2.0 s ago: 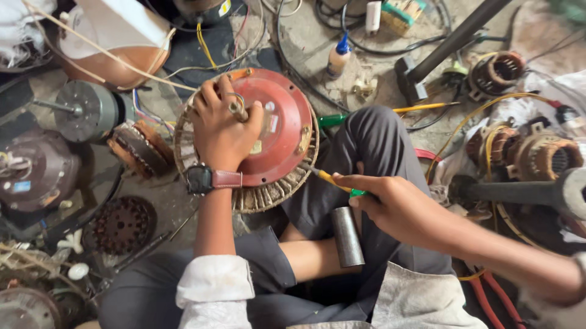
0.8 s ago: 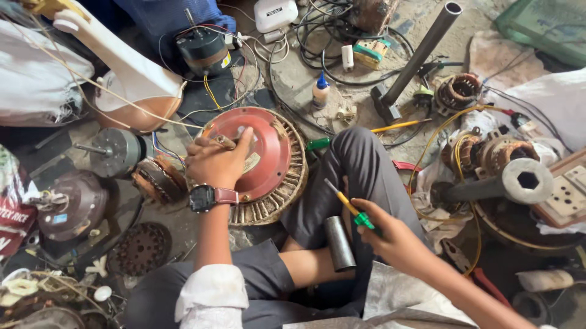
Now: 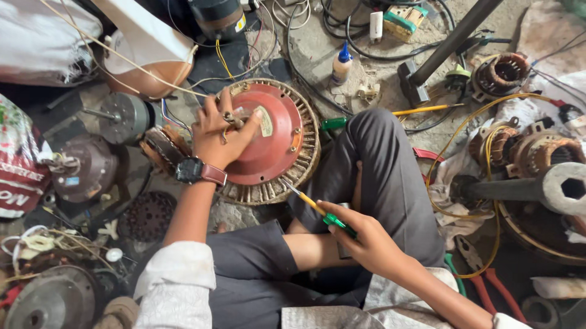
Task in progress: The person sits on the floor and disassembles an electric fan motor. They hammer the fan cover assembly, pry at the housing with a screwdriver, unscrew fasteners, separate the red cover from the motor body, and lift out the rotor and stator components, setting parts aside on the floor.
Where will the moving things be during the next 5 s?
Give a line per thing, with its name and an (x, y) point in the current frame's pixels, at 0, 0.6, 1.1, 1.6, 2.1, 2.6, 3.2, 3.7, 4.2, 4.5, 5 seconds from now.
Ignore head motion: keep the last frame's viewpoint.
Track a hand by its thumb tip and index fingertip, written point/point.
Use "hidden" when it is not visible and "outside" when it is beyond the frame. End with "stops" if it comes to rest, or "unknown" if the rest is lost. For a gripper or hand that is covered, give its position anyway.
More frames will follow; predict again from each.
short green-handled screwdriver with yellow shaft: (324, 215) (329, 208) (330, 209) (331, 212) (330, 206) (333, 203) (346, 186) (351, 114) (345, 113) (349, 111) (343, 108)
left hand: (259, 117)/(232, 87) (255, 113)/(227, 89) (257, 112)/(230, 84) (260, 112)/(230, 84) (259, 111)/(230, 86) (257, 107)/(230, 88) (262, 106)/(238, 92) (258, 124)/(211, 125) (249, 155)/(224, 149) (326, 128)/(334, 107) (332, 121)/(335, 115)
right hand: (331, 229)/(320, 203) (333, 220)/(324, 195) (333, 222)/(324, 198) (336, 223)/(325, 200) (340, 214)/(330, 182) (339, 215)/(330, 185) (356, 196)/(339, 174) (358, 127)/(338, 112) (347, 127)/(337, 105) (348, 125)/(348, 96) (330, 237)/(346, 195)

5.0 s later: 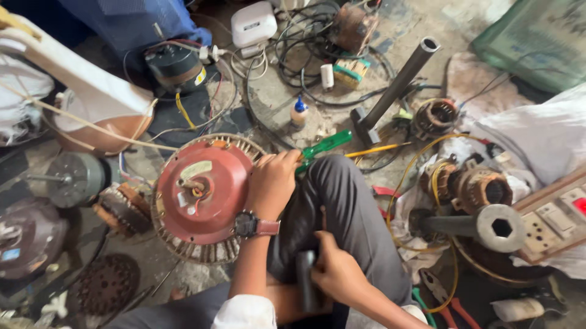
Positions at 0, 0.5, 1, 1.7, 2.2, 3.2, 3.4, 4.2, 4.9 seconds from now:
fan motor with red cover: (211, 194) (211, 194) (211, 194) (211, 194) (211, 194) (198, 210) (198, 207) (211, 194) (211, 194)
short green-handled screwdriver with yellow shaft: (304, 154) (303, 158) (300, 161) (296, 161) (298, 159) (298, 159) (298, 159) (287, 163) (304, 168)
short steel cylinder: (309, 281) (321, 243) (396, 147) (346, 196) (378, 197) (413, 137) (374, 170) (391, 187) (357, 173)
left hand: (295, 163)/(298, 156) (292, 167)/(288, 166) (290, 170)/(288, 164) (282, 171)/(282, 167) (248, 133)/(250, 131) (148, 181)/(151, 173) (152, 181)/(157, 172) (319, 136)/(313, 129) (309, 172)/(304, 164)
right hand: (305, 277)/(316, 231) (327, 261)/(328, 243) (384, 158)/(384, 151) (348, 200)/(352, 185) (370, 209)/(367, 208) (396, 150)/(389, 150) (363, 178)/(362, 182) (387, 197)/(384, 198) (369, 175)/(366, 167)

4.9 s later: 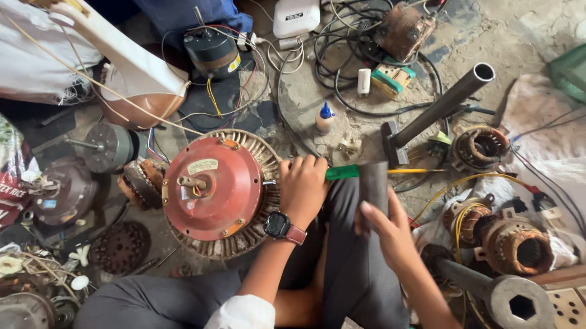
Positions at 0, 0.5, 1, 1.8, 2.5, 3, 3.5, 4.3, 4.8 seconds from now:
fan motor with red cover: (218, 190) (218, 190) (218, 190) (218, 190) (244, 180) (247, 176) (242, 185) (233, 194) (236, 191)
short green-handled screwdriver with yellow shaft: (322, 175) (321, 177) (315, 175) (319, 171) (327, 160) (308, 142) (340, 212) (324, 243) (339, 220)
short steel cylinder: (373, 196) (460, 185) (376, 231) (304, 299) stops
left hand: (327, 178)/(324, 169) (325, 179)/(324, 171) (321, 180)/(316, 173) (198, 185)/(200, 183) (189, 153)/(207, 136) (192, 154)/(209, 137) (227, 191)/(233, 145) (237, 191)/(258, 154) (252, 190)/(256, 151)
right hand: (390, 196)/(388, 186) (442, 187)/(433, 181) (368, 234)/(374, 229) (338, 186)/(346, 151) (346, 170)/(343, 150) (362, 131)/(321, 112) (348, 230)/(355, 212) (331, 265)/(321, 231) (325, 228)/(336, 224)

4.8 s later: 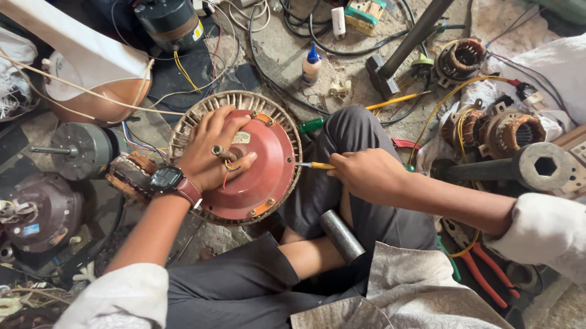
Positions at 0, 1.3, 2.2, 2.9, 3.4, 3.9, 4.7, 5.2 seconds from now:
fan motor with red cover: (239, 161) (242, 154) (235, 157) (232, 156) (238, 155) (237, 150) stops
short green-handled screwdriver with yellow shaft: (343, 167) (329, 134) (313, 159) (341, 225) (336, 204) (330, 191) (324, 179) (331, 163)
left hand: (252, 159)/(245, 119) (251, 136)/(247, 111) (228, 139)/(231, 110) (229, 144)/(180, 136) (237, 146)/(209, 104) (235, 133)/(190, 120) (232, 129)/(188, 122) (246, 129)/(214, 99)
right hand: (332, 178)/(341, 172) (349, 150)/(348, 137) (313, 168)/(315, 163) (345, 232)/(333, 219) (336, 211)/(314, 183) (328, 198)/(304, 173) (322, 184)/(298, 164) (320, 167)/(323, 163)

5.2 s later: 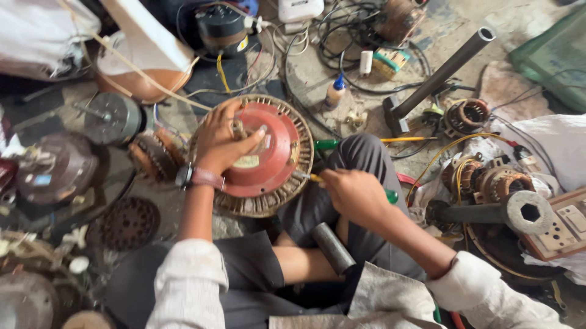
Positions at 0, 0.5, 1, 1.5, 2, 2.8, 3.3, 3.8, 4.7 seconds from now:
short green-handled screwdriver with yellow shaft: (334, 184) (338, 152) (355, 158) (352, 190) (321, 217) (330, 204) (344, 146) (340, 153) (343, 151)
left hand: (263, 137)/(241, 104) (266, 127)/(245, 114) (261, 144)/(226, 118) (240, 178)/(197, 181) (249, 156)/(226, 116) (251, 145)/(220, 120) (246, 140)/(204, 145) (240, 144)/(198, 145) (210, 201)/(172, 188)
right hand: (323, 186)/(327, 183) (335, 174)/(335, 170) (346, 168)/(341, 157) (336, 200)/(335, 194) (313, 235)/(304, 217) (316, 210)/(311, 199) (329, 156)/(320, 151) (322, 167)/(315, 157) (332, 158)/(332, 148)

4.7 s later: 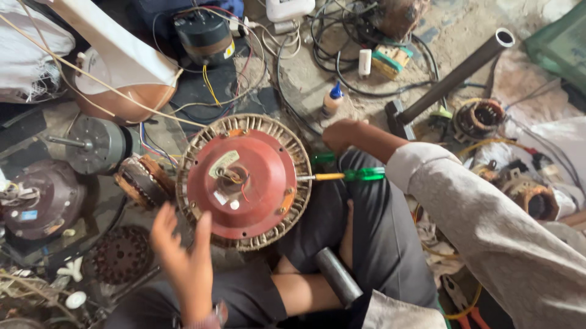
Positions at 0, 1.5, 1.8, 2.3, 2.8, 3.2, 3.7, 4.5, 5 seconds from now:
fan motor with red cover: (242, 184) (242, 184) (242, 184) (242, 184) (258, 175) (263, 173) (275, 168) (267, 173) (265, 173)
short green-handled screwdriver with yellow shaft: (343, 175) (343, 175) (343, 175) (374, 159) (395, 144) (400, 141) (409, 137) stops
long green-handled screwdriver with yellow shaft: (324, 158) (128, 184) (123, 173) (140, 168) (162, 159) (190, 151) (200, 127) (188, 144) (190, 146)
left hand: (207, 222)/(167, 210) (47, 218)/(90, 196) (61, 208)/(109, 191) (75, 202)/(118, 184) (95, 190)/(132, 174) (110, 187)/(142, 173) (107, 169)/(146, 162) (98, 188)/(136, 176) (98, 190)/(135, 178)
right hand: (334, 159)/(333, 148) (226, 233)/(204, 210) (435, 138)/(428, 136) (432, 142)/(411, 144) (449, 119)/(437, 118) (459, 108)/(450, 108) (478, 100)/(472, 101) (472, 109)/(468, 109) (472, 108)/(469, 109)

